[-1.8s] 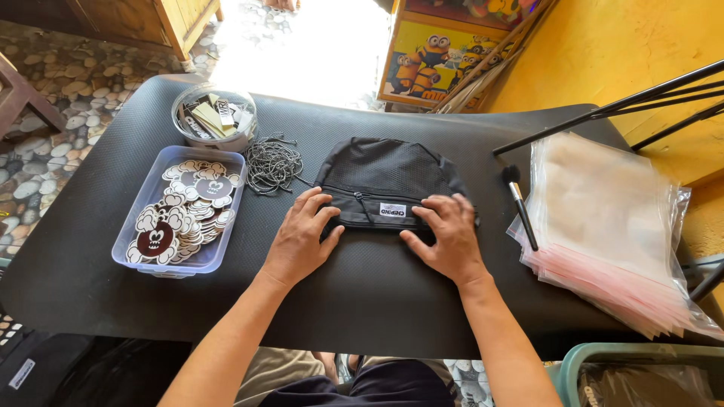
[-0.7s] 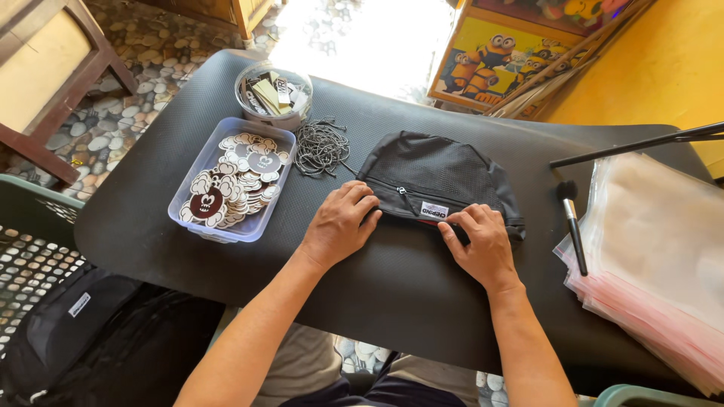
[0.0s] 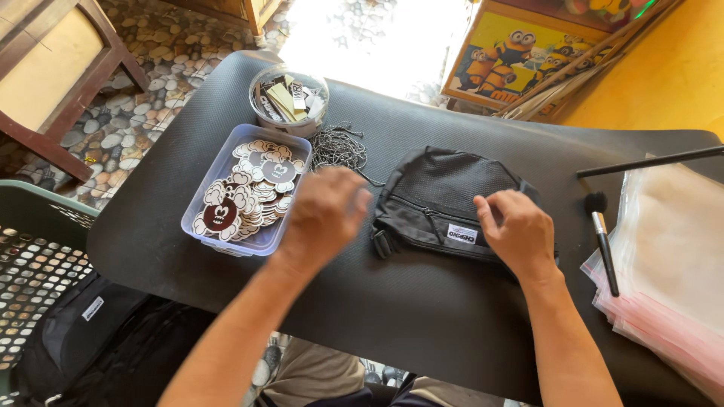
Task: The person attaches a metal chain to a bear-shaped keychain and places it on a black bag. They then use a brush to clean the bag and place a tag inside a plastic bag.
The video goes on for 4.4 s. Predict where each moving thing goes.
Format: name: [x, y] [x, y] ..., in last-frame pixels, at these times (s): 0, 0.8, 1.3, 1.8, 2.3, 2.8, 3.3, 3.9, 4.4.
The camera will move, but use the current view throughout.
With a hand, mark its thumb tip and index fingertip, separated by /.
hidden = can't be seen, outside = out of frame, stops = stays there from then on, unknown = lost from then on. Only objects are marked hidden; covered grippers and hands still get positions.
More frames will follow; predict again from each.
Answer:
brown and white bear-shaped tag: [278, 171] [272, 159] [428, 216] [439, 210] stops
short metal chain: hidden hidden hidden hidden hidden hidden hidden [387, 125] [461, 173]
left hand: [368, 192]/[364, 184] [266, 161]/[261, 151] [428, 196]/[437, 198] [368, 143]/[366, 144] [349, 148]/[341, 148] [361, 161]/[345, 155] [338, 117]/[333, 119] [387, 116]/[391, 117] [458, 179]/[452, 180]
right hand: [476, 199]/[489, 213] [480, 190]/[483, 194] [450, 212]/[446, 189] [464, 192]/[473, 214] [463, 193]/[464, 205] [462, 194]/[462, 205] [461, 195]/[462, 206] [476, 183]/[485, 158] [462, 183]/[461, 163]

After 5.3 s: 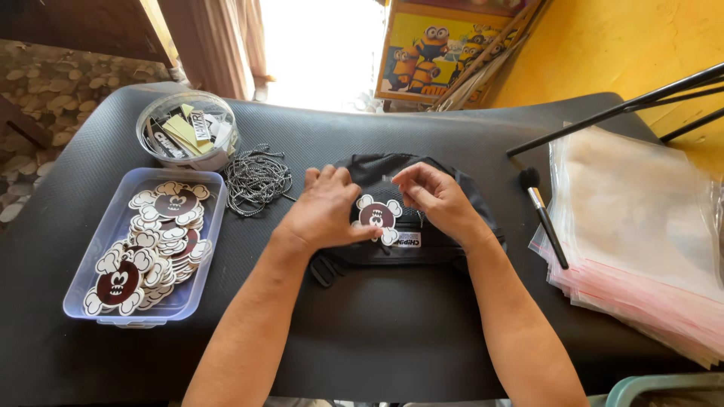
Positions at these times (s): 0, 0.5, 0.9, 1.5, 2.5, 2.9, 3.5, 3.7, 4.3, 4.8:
brown and white bear-shaped tag: [377, 217] [368, 174] [369, 163] [364, 173] [365, 175] [366, 176] [366, 176] [365, 176] [364, 175] [370, 173]
short metal chain: [414, 203] [409, 188] [386, 186] [377, 186] [372, 194] [371, 195] [369, 196] [369, 196] [363, 194] [376, 189]
left hand: [381, 235]/[355, 199] [365, 170]/[359, 154] [361, 166]/[359, 173] [364, 165]/[358, 182] [368, 170]/[359, 194] [369, 171]/[360, 194] [369, 170]/[361, 193] [369, 169]/[361, 193] [371, 164]/[360, 189] [378, 190]/[374, 186]
right hand: [407, 182]/[397, 180] [412, 176]/[414, 171] [391, 189]/[387, 182] [383, 192]/[377, 185] [376, 202]/[374, 190] [375, 201]/[374, 191] [372, 203]/[370, 193] [373, 202]/[370, 192] [364, 203]/[364, 195] [380, 193]/[376, 186]

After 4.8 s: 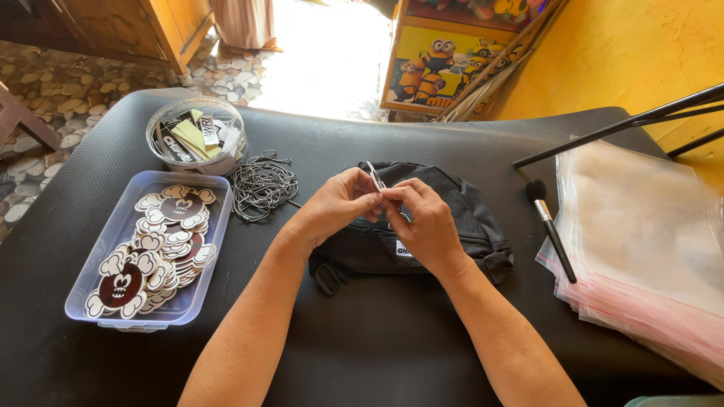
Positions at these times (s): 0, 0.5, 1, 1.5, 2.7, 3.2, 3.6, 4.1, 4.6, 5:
brown and white bear-shaped tag: [376, 181] [378, 186] [373, 207] [370, 213] stops
short metal chain: [381, 197] [380, 203] [364, 227] [348, 243] [332, 253] [329, 250] [327, 254] [325, 255] [323, 255] hidden
left hand: [383, 198]/[379, 194] [378, 202]/[374, 195] [355, 236]/[354, 225] [339, 251]/[340, 242] [319, 268]/[315, 264] [309, 255]/[318, 259] [315, 266]/[316, 273] [331, 263]/[323, 278] [327, 260]/[320, 276] [334, 261]/[330, 277]
right hand: [385, 200]/[382, 194] [384, 204]/[385, 202] [385, 220]/[390, 222] [352, 250]/[356, 242] [343, 269]/[342, 253] [342, 253]/[346, 248] [332, 261]/[334, 251] stops

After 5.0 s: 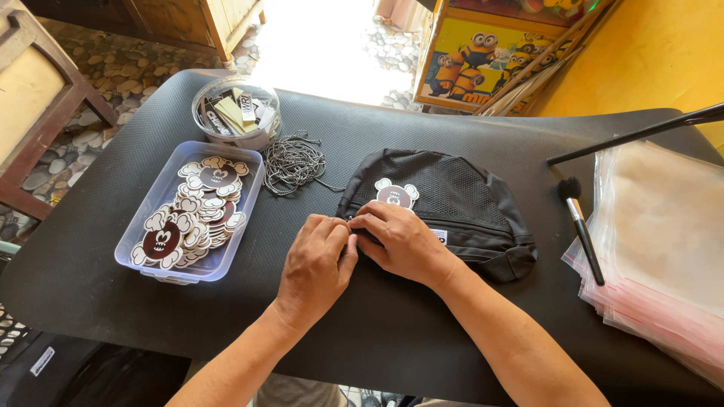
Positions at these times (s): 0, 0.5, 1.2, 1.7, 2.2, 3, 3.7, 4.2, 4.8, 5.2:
left hand: [353, 236]/[348, 251] [343, 232]/[336, 245] [338, 231]/[329, 241] [340, 231]/[331, 241] [341, 231]/[332, 243] [345, 239]/[336, 252] [344, 237]/[336, 249] [343, 240]/[336, 238] [353, 234]/[352, 232] [350, 235]/[350, 233]
right hand: [353, 237]/[352, 228] [353, 230]/[353, 224] [362, 222]/[359, 209] [360, 227]/[356, 226] [356, 236]/[355, 230] [355, 235]/[346, 218] [350, 237]/[344, 230] [352, 226]/[352, 224] [358, 226]/[355, 219] [389, 230]/[397, 213]

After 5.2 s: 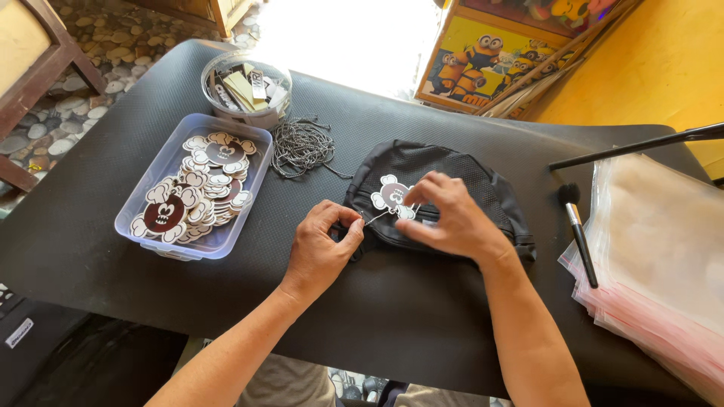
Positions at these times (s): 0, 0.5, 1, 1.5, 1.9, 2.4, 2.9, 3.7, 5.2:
brown and white bear-shaped tag: [395, 197] [384, 202] [387, 216] stops
short metal chain: [373, 218] [373, 216] [390, 197] [389, 196] [392, 195] [391, 195] [394, 197] [400, 194] [400, 195]
left hand: [360, 223]/[361, 221] [364, 215]/[364, 215] [386, 187]/[387, 189] [386, 186]/[385, 188] [389, 186]/[386, 182] [387, 188]/[386, 184] [393, 192]/[391, 186] [397, 198]/[395, 188] [394, 201]/[394, 197]
right hand: [399, 221]/[408, 205] [397, 215]/[395, 211] [400, 207]/[396, 202] [401, 201]/[400, 193] [404, 197]/[405, 188] [402, 196]/[404, 182] [403, 194]/[409, 165] [406, 193]/[403, 184] [408, 188]/[406, 177]

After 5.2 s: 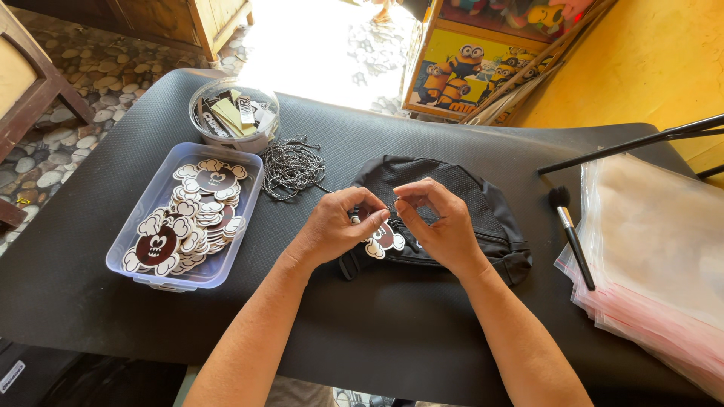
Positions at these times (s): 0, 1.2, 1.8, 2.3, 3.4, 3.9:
left hand: [386, 217]/[386, 213] [383, 209]/[382, 207] [385, 218]/[386, 213] [382, 206]/[383, 208] [372, 216]/[380, 205] [370, 204]/[379, 201]
right hand: [399, 203]/[396, 192] [394, 203]/[395, 197] [391, 201]/[394, 199] [391, 203]/[392, 196] [377, 222]/[377, 198] [383, 210]/[378, 198]

